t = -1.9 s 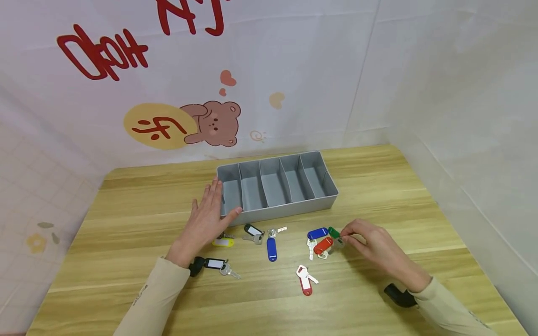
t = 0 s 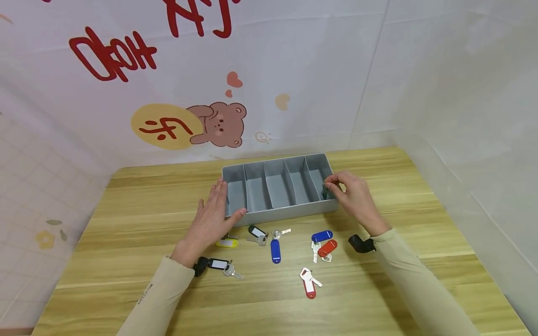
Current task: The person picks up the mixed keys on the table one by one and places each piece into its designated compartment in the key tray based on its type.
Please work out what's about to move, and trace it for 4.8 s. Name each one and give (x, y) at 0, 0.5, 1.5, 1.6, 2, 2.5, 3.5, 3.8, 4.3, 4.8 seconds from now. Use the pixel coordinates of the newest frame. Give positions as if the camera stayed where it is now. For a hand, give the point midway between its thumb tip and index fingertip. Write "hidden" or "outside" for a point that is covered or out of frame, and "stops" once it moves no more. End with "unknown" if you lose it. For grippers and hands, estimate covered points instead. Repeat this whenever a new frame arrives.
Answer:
right hand: (329, 184) (326, 187) (329, 187) (330, 189) (331, 203) (327, 224) (326, 251) (325, 256) stops

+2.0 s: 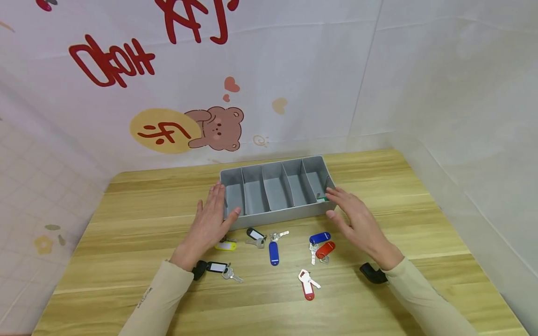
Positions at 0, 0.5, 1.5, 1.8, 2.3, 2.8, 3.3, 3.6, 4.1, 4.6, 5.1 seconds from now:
key with red tag: (325, 251) (325, 251) (326, 251) (326, 251) (324, 253) (324, 255) (323, 256) (323, 254) (325, 248) (324, 240) (324, 226)
right hand: (328, 205) (324, 226) (323, 253) (322, 258) (321, 260) (322, 261) (326, 261) (327, 259) (329, 256) (330, 249) (331, 234)

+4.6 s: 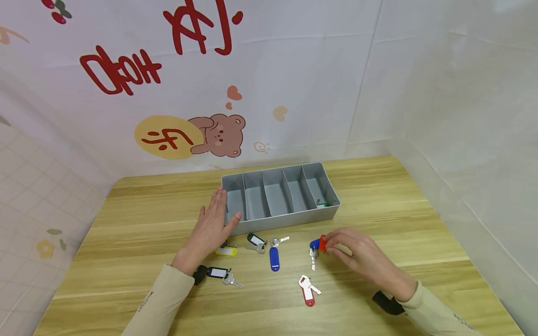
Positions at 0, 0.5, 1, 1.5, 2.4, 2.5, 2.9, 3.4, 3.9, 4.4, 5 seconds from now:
key with red tag: (324, 245) (324, 230) (318, 215) (313, 202) (301, 192) (300, 192) (299, 195) (300, 208) stops
right hand: (330, 253) (331, 238) (325, 222) (320, 209) (306, 194) (304, 195) (302, 196) (303, 194) (311, 210) (311, 234) (306, 258)

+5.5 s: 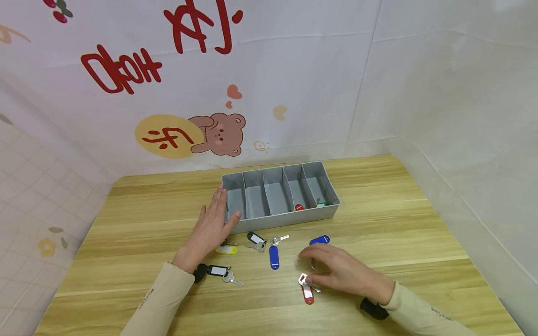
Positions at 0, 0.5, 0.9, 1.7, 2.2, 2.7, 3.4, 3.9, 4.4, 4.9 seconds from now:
key with red tag: (308, 289) (308, 289) (308, 290) (307, 290) (311, 282) (310, 266) (313, 236) (311, 221) (308, 204) (302, 197)
right hand: (304, 272) (304, 279) (307, 282) (308, 281) (310, 275) (310, 262) (317, 232) (314, 217) (310, 200) (304, 191)

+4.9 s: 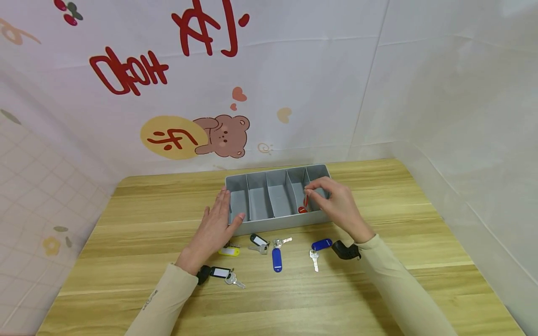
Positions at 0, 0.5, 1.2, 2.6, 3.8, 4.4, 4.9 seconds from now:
right hand: (307, 193) (303, 193) (301, 191) (330, 198) unknown

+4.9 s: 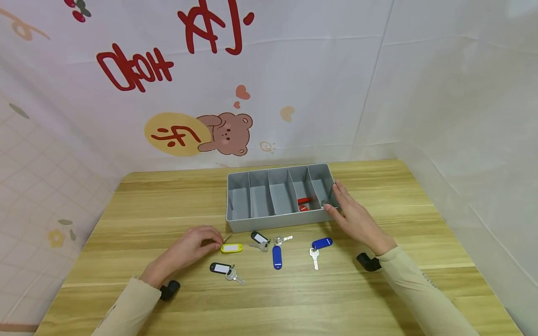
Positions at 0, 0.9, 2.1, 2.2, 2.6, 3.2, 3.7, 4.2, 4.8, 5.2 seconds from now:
key with yellow tag: (231, 247) (227, 245) (259, 221) (264, 218) (276, 207) (285, 200) (290, 198) (287, 202) (289, 208) (289, 208)
left hand: (221, 248) (223, 242) (257, 215) (261, 211) (275, 200) (286, 191) (290, 189) (287, 193) (288, 189) (281, 194)

